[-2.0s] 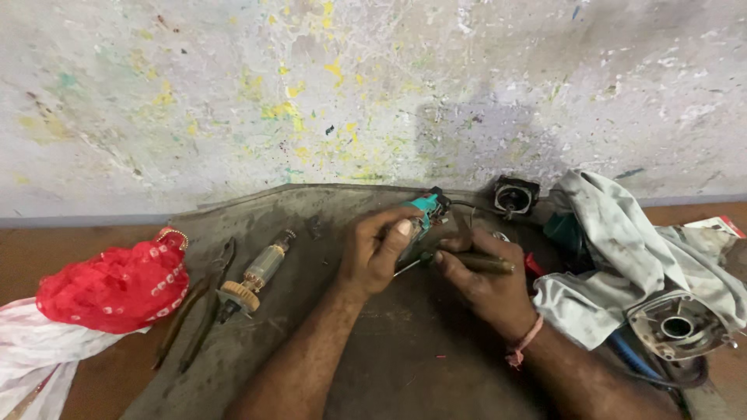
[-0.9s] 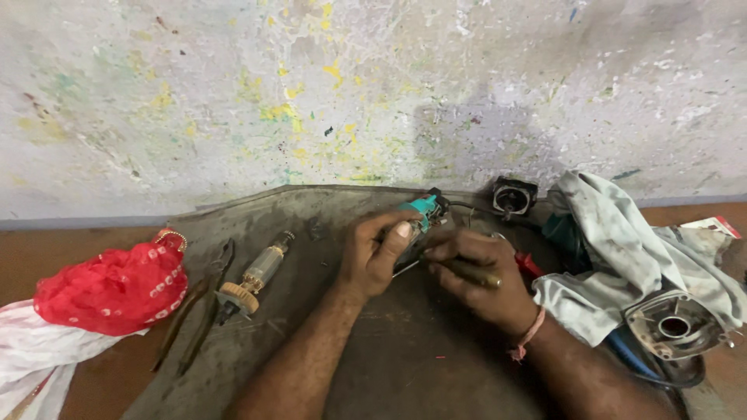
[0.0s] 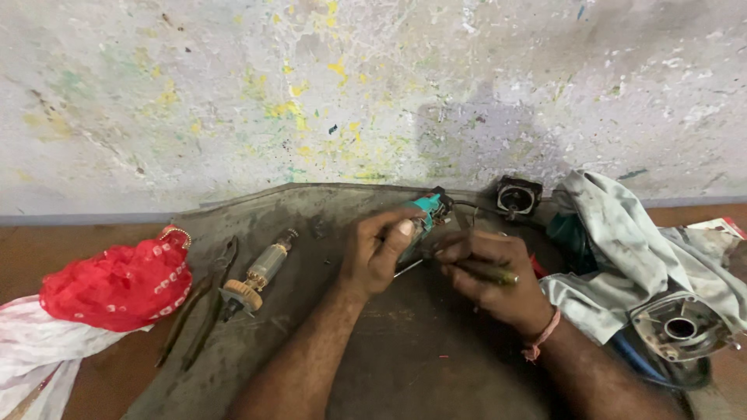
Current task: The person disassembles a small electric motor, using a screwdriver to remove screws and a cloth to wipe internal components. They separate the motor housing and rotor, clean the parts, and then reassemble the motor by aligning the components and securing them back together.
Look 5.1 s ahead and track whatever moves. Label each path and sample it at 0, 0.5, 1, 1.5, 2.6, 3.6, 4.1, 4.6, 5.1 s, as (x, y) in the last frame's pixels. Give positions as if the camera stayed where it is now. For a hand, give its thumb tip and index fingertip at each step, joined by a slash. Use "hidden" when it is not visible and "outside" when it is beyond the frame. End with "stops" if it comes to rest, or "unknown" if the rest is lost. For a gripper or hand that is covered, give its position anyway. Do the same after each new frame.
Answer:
dark grey cylindrical motor stator: (406, 238) (406, 238) (408, 239) (406, 239) (412, 225) (447, 251) (441, 235) (396, 224) (406, 231)
olive-handled screwdriver: (473, 266) (465, 259) (469, 261) (471, 260) (487, 252) (487, 250) (484, 247) (487, 255) (470, 260)
left hand: (408, 227)/(420, 216) (407, 228)/(418, 218) (410, 229)/(420, 218) (409, 227)/(419, 217) (439, 242)/(415, 209) (439, 246)/(449, 208) (439, 252)/(446, 201) (400, 221)/(409, 203) (405, 229)/(414, 204)
right hand: (450, 271)/(445, 258) (436, 261)/(442, 247) (438, 260)/(447, 249) (441, 258)/(445, 248) (458, 250)/(465, 245) (469, 248)/(468, 234) (451, 250)/(451, 242) (462, 257)/(452, 248) (445, 262)/(444, 252)

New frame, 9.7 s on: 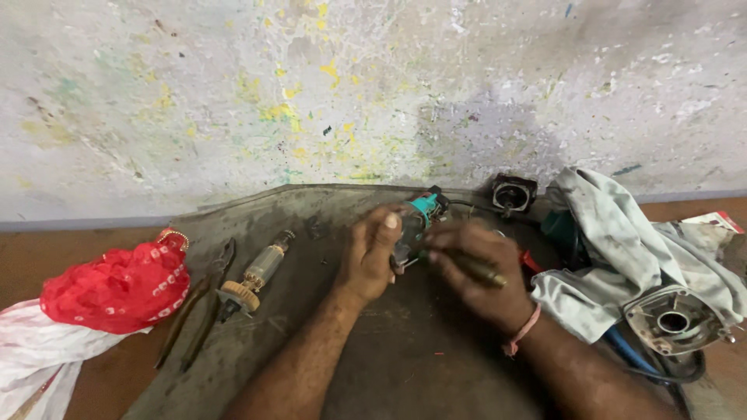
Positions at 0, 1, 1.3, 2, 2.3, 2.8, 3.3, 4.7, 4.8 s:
dark grey cylindrical motor stator: (405, 236) (409, 235) (400, 230) (426, 232) (395, 226) (394, 230) stops
olive-handled screwdriver: (466, 262) (466, 267) (496, 250) (478, 243) (484, 265) (451, 260) (454, 266) (444, 270) (444, 269)
left hand: (392, 218)/(412, 215) (401, 221)/(413, 214) (401, 221)/(409, 214) (424, 242)/(434, 208) (399, 233)/(406, 199) (401, 238)/(406, 211) (395, 237)/(399, 213) stops
right hand: (433, 255)/(430, 243) (440, 255)/(439, 241) (463, 234)/(466, 220) (440, 242)/(445, 247) (452, 260)/(452, 242) (424, 261)/(422, 246) (434, 271)/(430, 256) (415, 267)/(426, 256) (413, 263)/(425, 252)

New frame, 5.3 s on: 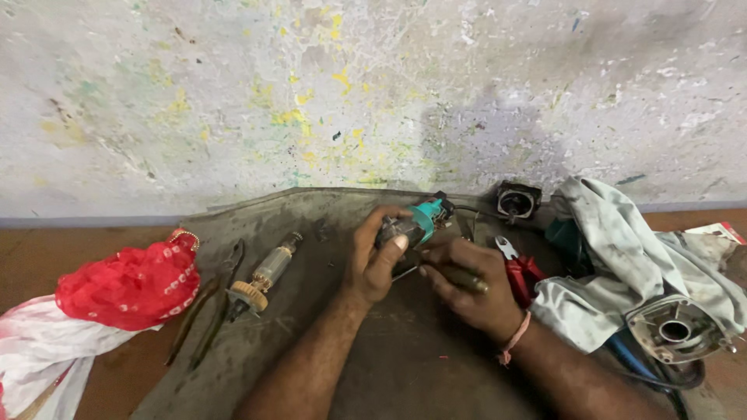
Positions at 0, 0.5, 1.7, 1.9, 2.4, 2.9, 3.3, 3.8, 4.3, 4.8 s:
dark grey cylindrical motor stator: (399, 236) (402, 235) (402, 235) (406, 237) (396, 231) (400, 232) (424, 251) (427, 314) stops
olive-handled screwdriver: (452, 273) (450, 286) (474, 267) (461, 263) (496, 252) (500, 249) (501, 245) (494, 239) (503, 303) (484, 325)
left hand: (400, 242)/(406, 218) (405, 241)/(409, 216) (403, 241)/(409, 217) (410, 245)/(412, 219) (408, 242)/(396, 200) (420, 247)/(418, 210) (435, 281)/(433, 215) (443, 338)/(430, 274) (436, 327)/(427, 272) (435, 327)/(421, 271)
right hand: (425, 270)/(432, 261) (427, 278)/(429, 264) (443, 265)/(448, 255) (430, 264)/(436, 252) (466, 254)/(469, 255) (467, 247)/(470, 246) (472, 247)/(476, 234) (472, 247)/(470, 244) (472, 305)/(476, 291) (456, 324)/(463, 308)

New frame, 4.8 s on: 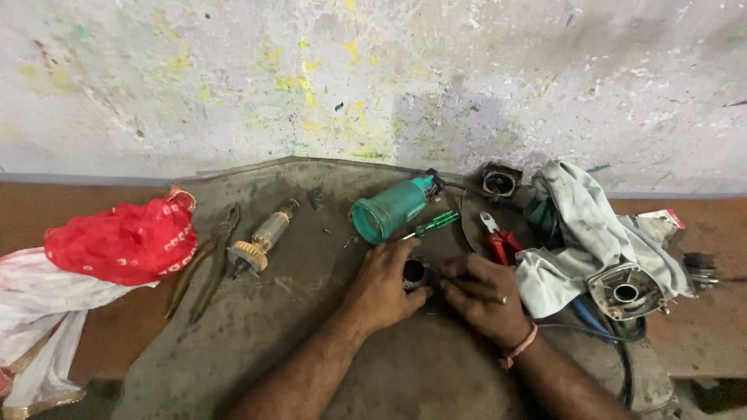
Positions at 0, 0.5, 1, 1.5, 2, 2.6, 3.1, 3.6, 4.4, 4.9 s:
olive-handled screwdriver: (470, 287) (472, 287) (474, 285) (478, 287) (480, 287) (482, 288) (488, 290) (483, 285) stops

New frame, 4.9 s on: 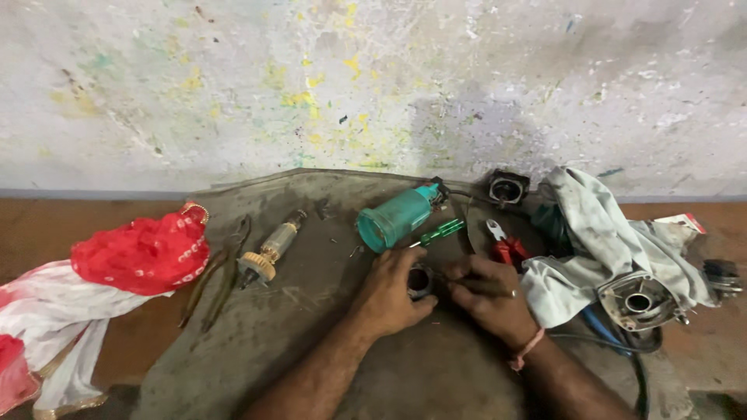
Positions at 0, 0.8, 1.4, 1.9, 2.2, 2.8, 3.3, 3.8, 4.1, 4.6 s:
dark grey cylindrical motor stator: (418, 281) (418, 284) (418, 283) (417, 286) (417, 286) (418, 268) (429, 278) (413, 275) (419, 261) (435, 234)
olive-handled screwdriver: (476, 285) (489, 289) (486, 290) (483, 291) (484, 296) (416, 314) stops
light grey cloth: (596, 239) (596, 239) (596, 239) (596, 239) (596, 239) (624, 246) (604, 222) (555, 198) stops
left hand: (432, 300)/(421, 250) (415, 306)/(426, 247) (425, 304)/(419, 249) (427, 307)/(415, 258) (427, 308)/(415, 259) (438, 288)/(408, 238) (438, 301)/(425, 247) (430, 284)/(413, 243) (435, 279)/(413, 233) (447, 257)/(438, 201)
right hand: (454, 290)/(455, 278) (461, 292)/(461, 284) (456, 296)/(458, 288) (456, 297)/(458, 290) (454, 299)/(455, 294) (531, 236)/(545, 221) (571, 248)/(579, 239) (427, 269)/(431, 248) (452, 219)/(457, 206) (453, 219)/(455, 210)

